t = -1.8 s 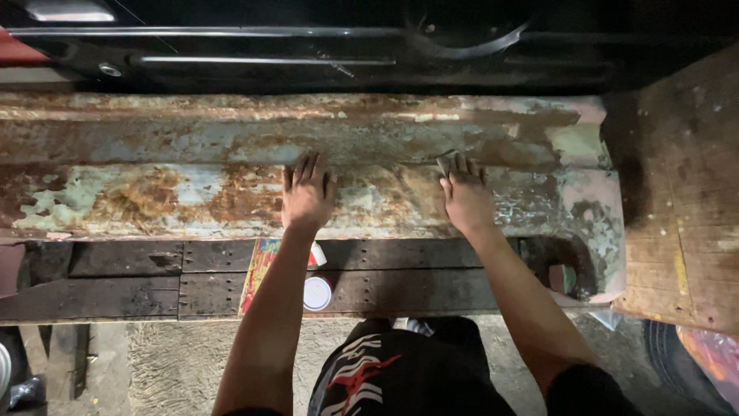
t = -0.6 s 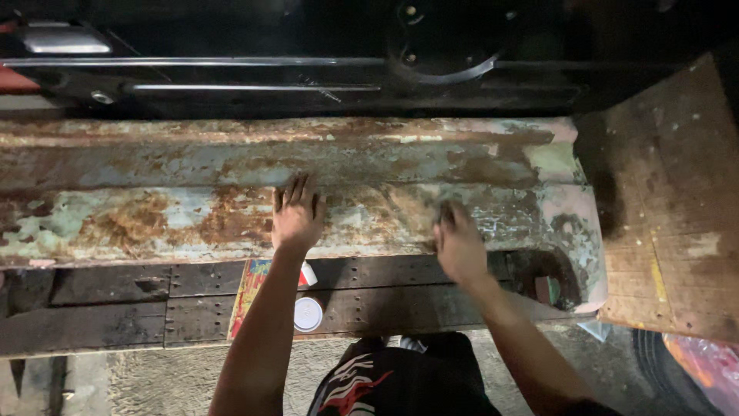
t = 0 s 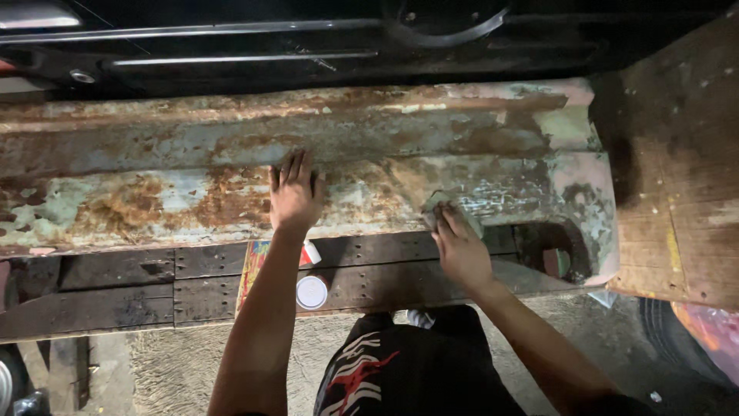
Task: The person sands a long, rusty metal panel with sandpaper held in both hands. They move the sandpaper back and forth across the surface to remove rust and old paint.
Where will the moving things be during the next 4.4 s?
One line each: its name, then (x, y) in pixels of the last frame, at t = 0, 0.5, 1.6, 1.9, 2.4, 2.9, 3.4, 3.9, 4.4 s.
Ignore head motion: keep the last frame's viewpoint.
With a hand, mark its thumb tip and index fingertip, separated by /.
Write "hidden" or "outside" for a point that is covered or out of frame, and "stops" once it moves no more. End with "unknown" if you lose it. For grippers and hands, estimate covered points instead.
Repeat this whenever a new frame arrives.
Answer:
grey-green sandpaper sheet: (447, 215) (442, 216) (413, 201) (393, 166) (404, 170) (444, 171) (446, 175) (457, 170) (478, 162)
left hand: (321, 176)/(307, 147) (319, 179)/(305, 147) (300, 169)/(283, 145) (301, 172)/(283, 146) (298, 166)/(284, 141) (305, 166)/(290, 146) (301, 171)/(288, 149) (299, 171)/(286, 146) (301, 171)/(293, 145)
right hand: (434, 231)/(439, 209) (436, 235)/(435, 212) (400, 222)/(395, 195) (387, 182)/(382, 161) (409, 200)/(403, 199) (440, 203)/(428, 182) (433, 195)/(430, 185) (435, 190)/(432, 171) (461, 188)/(461, 179)

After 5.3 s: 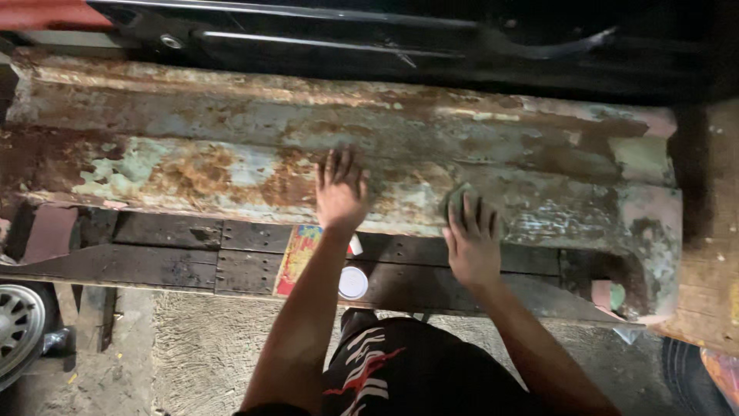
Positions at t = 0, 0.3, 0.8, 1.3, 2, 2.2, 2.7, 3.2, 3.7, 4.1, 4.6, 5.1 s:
grey-green sandpaper sheet: (469, 208) (448, 176) (437, 181) (441, 192) (454, 215) (458, 177) (462, 181) (463, 178) (460, 176) (485, 200) (495, 201) (465, 217)
left hand: (365, 176)/(359, 149) (370, 178)/(360, 149) (376, 177)/(361, 149) (372, 178)/(360, 152) (351, 181)/(343, 155) stops
right hand: (450, 227)/(457, 197) (423, 194)/(434, 162) (407, 198)/(427, 164) (408, 213)/(429, 176) (418, 240)/(437, 197) (423, 199)/(446, 163) (429, 198)/(449, 161) (432, 191)/(455, 157) (436, 187)/(442, 158) (467, 217)/(471, 213) (482, 230)/(480, 232) (446, 229)/(449, 208)

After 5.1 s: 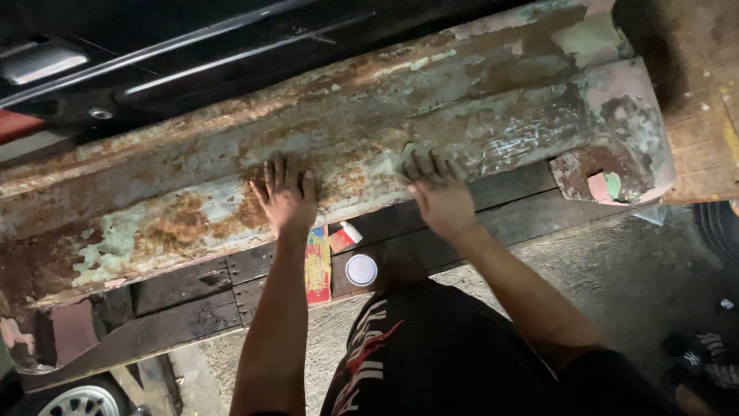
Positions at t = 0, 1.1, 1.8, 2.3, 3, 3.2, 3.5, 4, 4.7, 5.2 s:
grey-green sandpaper sheet: (427, 168) (452, 151) (501, 118) (485, 135) (446, 125) (459, 149) (445, 122) (447, 118) (439, 146) (432, 123)
left hand: (308, 175)/(289, 153) (313, 185)/(294, 164) (353, 158)/(330, 136) (345, 156)/(326, 138) (342, 157)/(323, 133) (345, 154)/(326, 130) (351, 156)/(334, 138) (352, 152)/(335, 134) stops
right hand: (412, 186)/(409, 164) (442, 172)/(445, 166) (482, 142)/(482, 114) (478, 164)/(470, 135) (428, 160)/(428, 119) (430, 183)/(420, 142) (424, 157)/(428, 117) (418, 149)/(439, 101) (409, 190)/(423, 133) (406, 145)/(423, 157)

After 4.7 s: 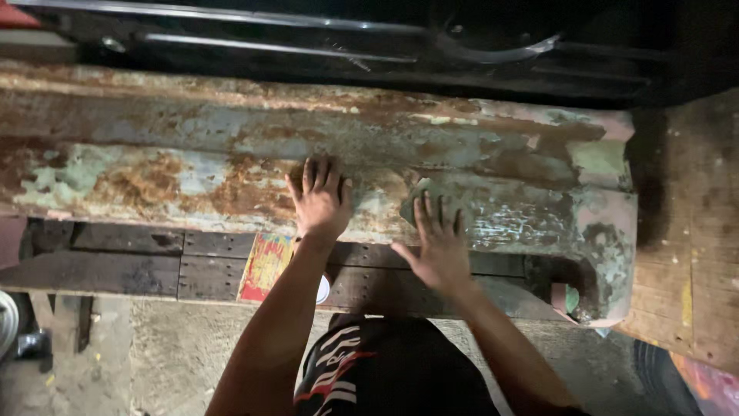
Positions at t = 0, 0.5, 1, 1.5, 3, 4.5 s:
grey-green sandpaper sheet: (432, 207) (433, 181) (455, 171) (459, 176) (465, 168) (417, 137)
left hand: (348, 182)/(336, 157) (349, 184)/(336, 158) (348, 180)/(337, 154) (328, 172)/(312, 138) (319, 177)/(302, 147) (316, 173)/(304, 149)
right hand: (392, 238)/(421, 189) (403, 194)/(415, 208) (415, 177)/(439, 169) (417, 190)/(441, 161) (427, 180)/(448, 154) (390, 153)/(408, 128)

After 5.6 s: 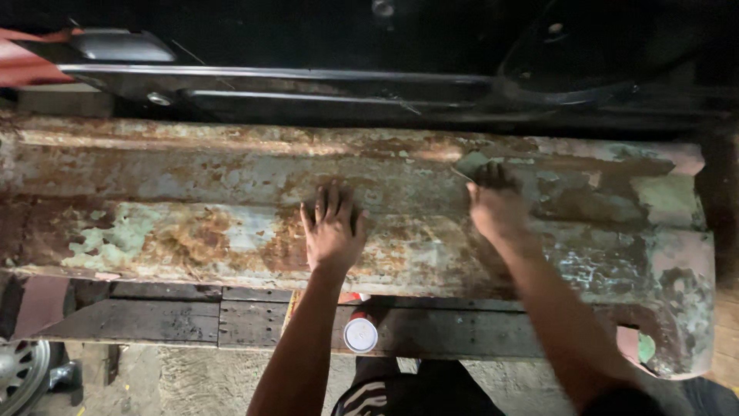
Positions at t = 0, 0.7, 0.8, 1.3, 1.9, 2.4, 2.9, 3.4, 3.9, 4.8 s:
grey-green sandpaper sheet: (482, 171) (422, 202) (444, 196) (440, 174) (447, 177) (444, 181) (451, 210) (461, 216) (470, 222) (454, 177)
right hand: (463, 179)/(471, 178) (414, 211)/(419, 204) (434, 207)/(438, 208) (426, 194)/(437, 209) (439, 199)/(442, 183) (442, 206)/(437, 200) (440, 214)/(440, 196) (449, 227)/(450, 210) (461, 241)/(463, 214) (443, 190)/(445, 179)

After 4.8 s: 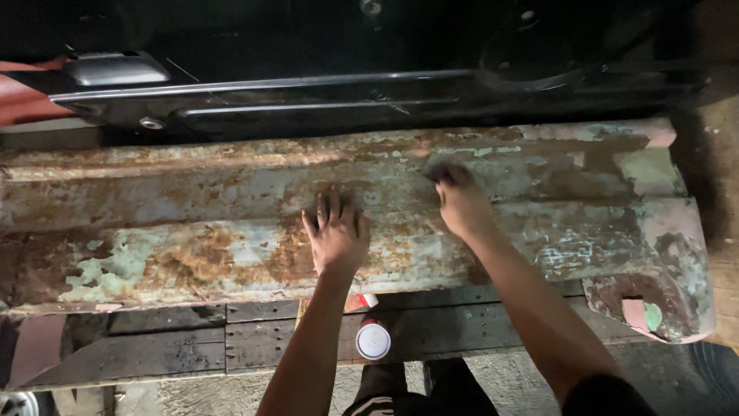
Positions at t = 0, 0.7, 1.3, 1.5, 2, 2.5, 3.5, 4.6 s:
grey-green sandpaper sheet: (446, 173) (460, 186) (449, 201) (444, 202) (464, 250) (457, 263) (505, 243) (509, 229)
left hand: (364, 217)/(350, 194) (363, 216)/(347, 193) (363, 216)/(346, 194) (361, 216)/(343, 193) (361, 216)/(343, 194) (361, 214)/(345, 191) (384, 234)/(370, 204) (386, 234)/(362, 202)
right hand: (436, 187)/(437, 176) (450, 199)/(452, 179) (440, 224)/(437, 220) (435, 217)/(436, 218) (469, 261)/(464, 238) (461, 284)/(455, 257) (488, 267)/(497, 245) (510, 242)/(519, 218)

